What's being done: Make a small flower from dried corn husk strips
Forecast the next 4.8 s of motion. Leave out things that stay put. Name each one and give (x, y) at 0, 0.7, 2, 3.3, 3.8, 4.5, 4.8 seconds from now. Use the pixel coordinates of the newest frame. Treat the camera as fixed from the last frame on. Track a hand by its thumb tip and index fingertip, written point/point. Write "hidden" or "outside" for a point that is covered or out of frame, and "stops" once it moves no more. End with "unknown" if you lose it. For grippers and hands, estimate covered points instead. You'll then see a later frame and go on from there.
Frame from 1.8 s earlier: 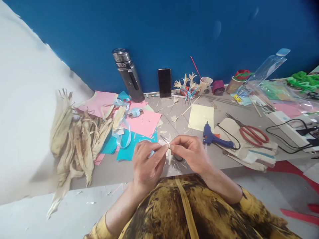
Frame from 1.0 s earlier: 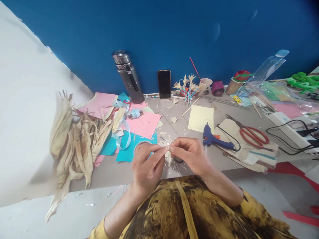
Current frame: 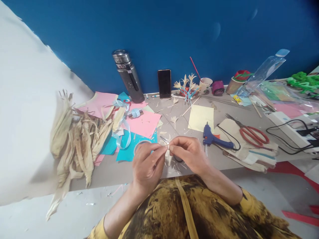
short piece of double-sided tape: (168, 147) (168, 147) (168, 151) (163, 144) (161, 150) (165, 154) (165, 155)
left hand: (162, 153)/(168, 149) (163, 152)/(168, 151) (164, 152)/(169, 157) (158, 142)/(161, 149) (151, 141)/(149, 153) (159, 151)/(161, 155) (161, 154)/(162, 158)
right hand: (170, 149)/(170, 153) (170, 149)/(171, 153) (173, 150)/(172, 158) (164, 151)/(167, 149) (163, 155)/(167, 159) (168, 157)/(170, 160) (168, 159)/(170, 162)

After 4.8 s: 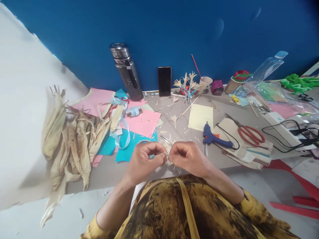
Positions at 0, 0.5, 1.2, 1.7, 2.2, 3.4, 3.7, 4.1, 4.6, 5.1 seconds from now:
short piece of double-sided tape: (167, 156) (172, 146) (169, 144) (170, 146) (173, 147) (175, 146) (177, 145) (177, 152) (166, 144) (157, 138)
white tape backing strip: hidden hidden hidden hidden (161, 145) (161, 178) stops
left hand: (164, 155)/(165, 159) (165, 145)/(165, 151) (166, 148)/(171, 147) (168, 147)/(172, 149) (154, 141)/(156, 148) (173, 145)/(170, 138) (179, 147)/(172, 139) (180, 158)/(176, 155) (166, 148)/(163, 145) (158, 141)/(156, 139)
right hand: (171, 160)/(173, 163) (179, 143)/(176, 146) (174, 146)/(172, 149) (175, 147)/(175, 152) (181, 147)/(182, 150) (183, 153)/(178, 156) (186, 153)/(178, 155) (191, 156)/(183, 158) (180, 131)/(180, 134) (177, 125)/(176, 127)

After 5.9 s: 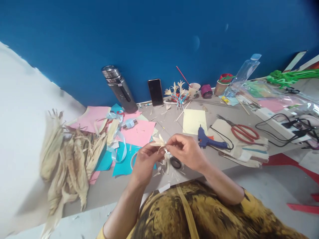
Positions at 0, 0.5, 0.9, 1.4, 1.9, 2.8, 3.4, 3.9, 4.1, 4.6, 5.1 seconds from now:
small corn husk flower: (159, 141) (159, 147) (158, 144) (155, 142) (149, 139) (146, 141) (143, 139) (165, 151) (172, 157) (178, 161) (177, 159)
left hand: (166, 151)/(164, 150) (163, 155)/(163, 154) (163, 153)/(162, 151) (162, 148)/(161, 144) (158, 143)/(157, 144) (155, 141)/(151, 143) (150, 143)/(150, 145) (168, 154)/(167, 160) (170, 157)/(171, 163) (178, 165)/(178, 166) (176, 160)/(178, 160)
right hand: (168, 148)/(168, 149) (166, 150)/(163, 151) (170, 147)/(166, 151) (166, 141)/(163, 147) (161, 143)/(157, 144) (164, 156)/(154, 144) (164, 160)/(152, 149) (174, 154)/(170, 151) (185, 160)/(174, 145) (189, 161)/(180, 150) (183, 162)/(178, 150)

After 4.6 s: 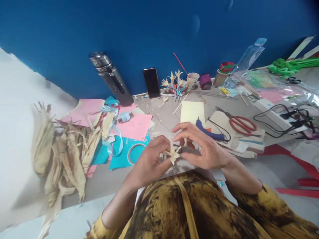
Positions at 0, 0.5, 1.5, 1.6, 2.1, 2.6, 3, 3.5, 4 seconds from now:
small corn husk flower: (173, 154) (172, 153) (146, 139) (144, 139) (141, 137) (149, 127) (151, 127) (149, 127) (151, 129)
thin wire stem: hidden hidden (178, 114) (177, 114) (167, 126) (162, 136) stops
left hand: (174, 158)/(173, 159) (172, 153)/(174, 153) (153, 143)/(150, 144) (151, 143)/(149, 144) (147, 139)/(148, 139) (154, 132)/(154, 134) (156, 133)/(156, 133) (157, 135)/(155, 136) (159, 136)/(157, 137)
right hand: (185, 154)/(175, 143) (179, 155)/(174, 143) (178, 122)/(179, 118) (177, 121)/(179, 117) (170, 127)/(169, 128) (171, 140)/(168, 142) (173, 138)/(169, 141) (169, 142)/(167, 144) (164, 138)/(162, 140)

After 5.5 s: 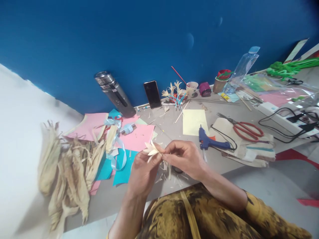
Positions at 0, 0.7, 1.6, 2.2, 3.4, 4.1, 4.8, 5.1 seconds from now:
small corn husk flower: (152, 149) (152, 147) (154, 147) (157, 148) (152, 144) stops
left hand: (163, 154)/(162, 151) (162, 153)/(161, 151) (162, 154)/(161, 149) (163, 155)/(162, 154) (158, 150)/(161, 152) (158, 152)/(155, 152) (161, 154)/(160, 149) (160, 153)/(160, 153)

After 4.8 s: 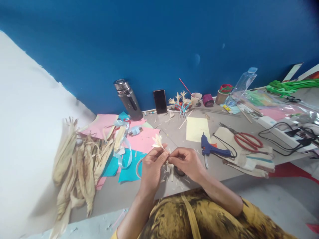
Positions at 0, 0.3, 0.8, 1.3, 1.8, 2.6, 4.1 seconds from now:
small corn husk flower: (158, 142) (158, 144) (159, 148) (159, 155) (162, 143) (162, 133) (161, 133)
thin wire stem: (166, 153) (167, 156) (168, 162) (168, 171) (167, 157) (164, 143) (165, 143)
left hand: (167, 153)/(166, 150) (167, 152)/(166, 153) (168, 160)/(164, 161) (168, 173)/(169, 174) (168, 158)/(171, 158) (163, 143)/(166, 142) (165, 142)/(166, 144)
right hand: (169, 159)/(170, 163) (170, 160)/(169, 163) (168, 166)/(170, 169) (172, 181)/(171, 185) (168, 167)/(172, 170) (165, 148)/(164, 152) (168, 149)/(166, 152)

